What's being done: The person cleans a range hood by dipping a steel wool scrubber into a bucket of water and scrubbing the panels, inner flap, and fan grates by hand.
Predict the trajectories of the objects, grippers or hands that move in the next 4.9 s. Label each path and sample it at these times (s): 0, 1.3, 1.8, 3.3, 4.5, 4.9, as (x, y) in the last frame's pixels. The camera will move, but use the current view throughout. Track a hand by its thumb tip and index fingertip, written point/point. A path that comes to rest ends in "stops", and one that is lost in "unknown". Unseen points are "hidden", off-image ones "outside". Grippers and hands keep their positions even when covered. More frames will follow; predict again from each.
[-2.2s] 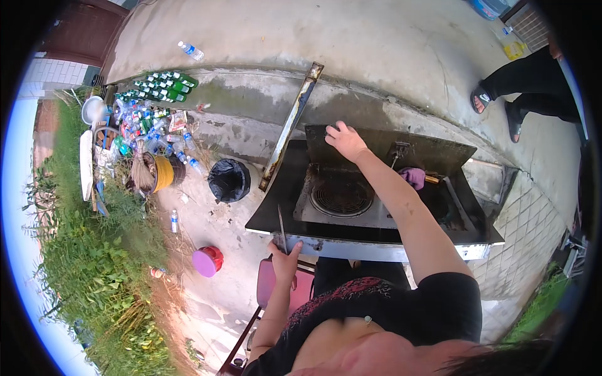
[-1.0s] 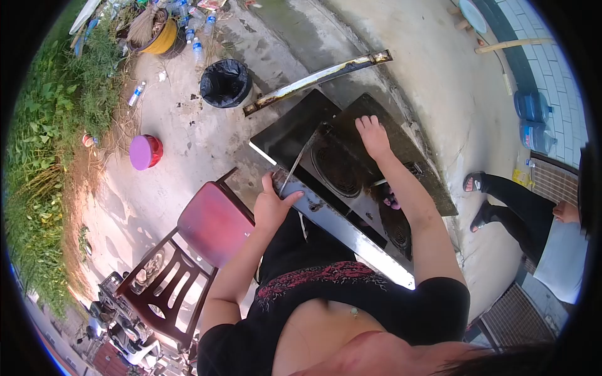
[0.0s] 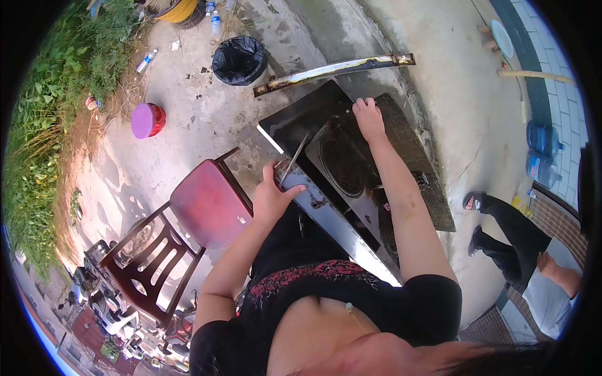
steel wool scrubber: (363, 103) (396, 165) (400, 206) (431, 206) (427, 228) (401, 187)
left hand: (303, 187)/(275, 165) (302, 186)/(276, 164) (297, 183)/(273, 162) (299, 181)/(279, 166) (297, 180)/(279, 168) (293, 178)/(274, 166)
right hand: (360, 115)/(357, 107) (389, 172)/(388, 168) (398, 210)/(406, 204) (432, 204)/(434, 208) (427, 224)/(426, 230) (404, 186)/(403, 190)

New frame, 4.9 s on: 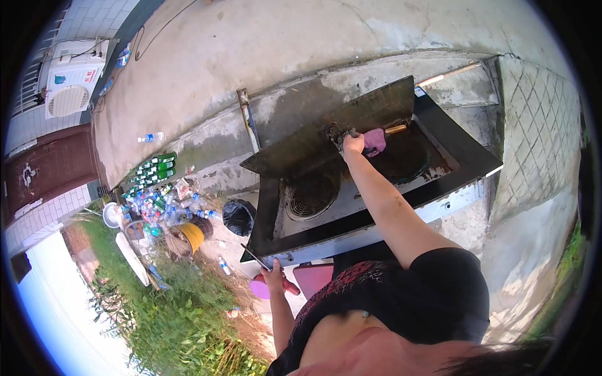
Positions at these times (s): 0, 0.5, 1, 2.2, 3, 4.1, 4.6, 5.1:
steel wool scrubber: (347, 137) (342, 134) (336, 130) (338, 116) (322, 125) (306, 136) (318, 144) (328, 149)
right hand: (345, 136)/(354, 133) (340, 135)/(349, 129) (335, 136)/(342, 128) (335, 119)/(340, 108) (320, 128)/(326, 120) (315, 148)/(309, 146) (325, 154)/(322, 151) (334, 159)/(333, 155)

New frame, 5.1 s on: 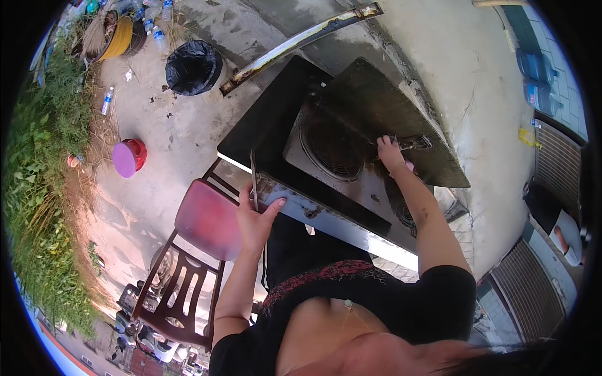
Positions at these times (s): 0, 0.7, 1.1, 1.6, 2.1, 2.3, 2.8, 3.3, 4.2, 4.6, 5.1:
steel wool scrubber: (387, 140) (382, 141) (357, 122) (320, 101) (328, 108) (342, 109) (353, 112) (358, 98) (413, 158) (392, 192) (404, 191)
left hand: (282, 197)/(257, 181) (281, 201)/(258, 184) (281, 200)/(258, 183) (280, 199)/(257, 182) (279, 201)/(254, 184) (279, 201)/(254, 183) (279, 200)/(254, 182) (276, 199)/(253, 183) (280, 198)/(261, 187) (278, 196)/(264, 191) (281, 196)/(267, 191)
right hand: (381, 151)/(381, 146) (376, 153)/(376, 149) (353, 136)/(352, 133) (322, 117)/(318, 111) (327, 124)/(323, 118) (339, 121)/(336, 115) (350, 124)/(347, 118) (358, 112)/(351, 103) (408, 165)/(414, 151) (389, 200)/(393, 184) (401, 199)/(415, 173)

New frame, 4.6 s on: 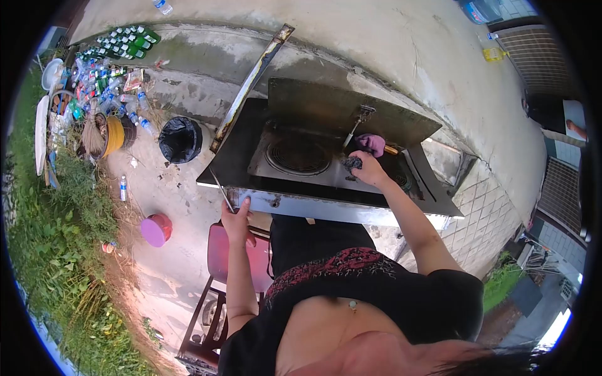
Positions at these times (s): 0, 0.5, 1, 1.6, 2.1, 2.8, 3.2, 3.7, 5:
steel wool scrubber: (353, 164) (366, 158) (379, 123) (376, 176) (394, 187) (387, 180) (367, 165) (337, 153) (292, 161)
right hand: (353, 171)/(351, 157) (366, 166)/(367, 138) (379, 132)/(386, 109) (377, 184)/(375, 166) (393, 195)/(396, 177) (386, 187)/(390, 172) (366, 172)/(367, 159) (337, 159)/(337, 148) (294, 165)/(290, 161)

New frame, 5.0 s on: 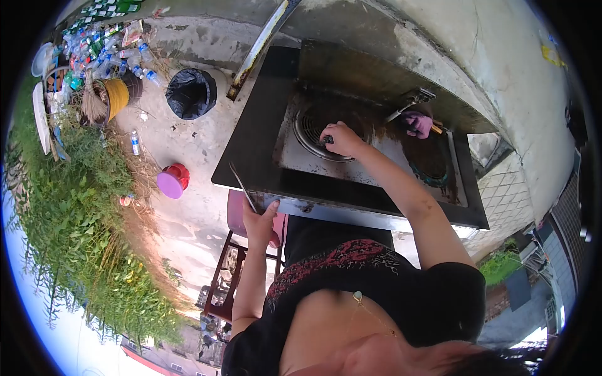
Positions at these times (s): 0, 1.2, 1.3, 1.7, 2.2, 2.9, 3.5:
steel wool scrubber: (326, 139) (364, 155) (363, 154) (379, 154) (397, 154) (443, 178) (369, 146)
right hand: (329, 145)/(324, 139) (376, 167)/(359, 159) (370, 165)/(357, 160) (375, 160)/(363, 152) (396, 162)/(392, 152) (430, 179)/(432, 173) (370, 161)/(364, 152)

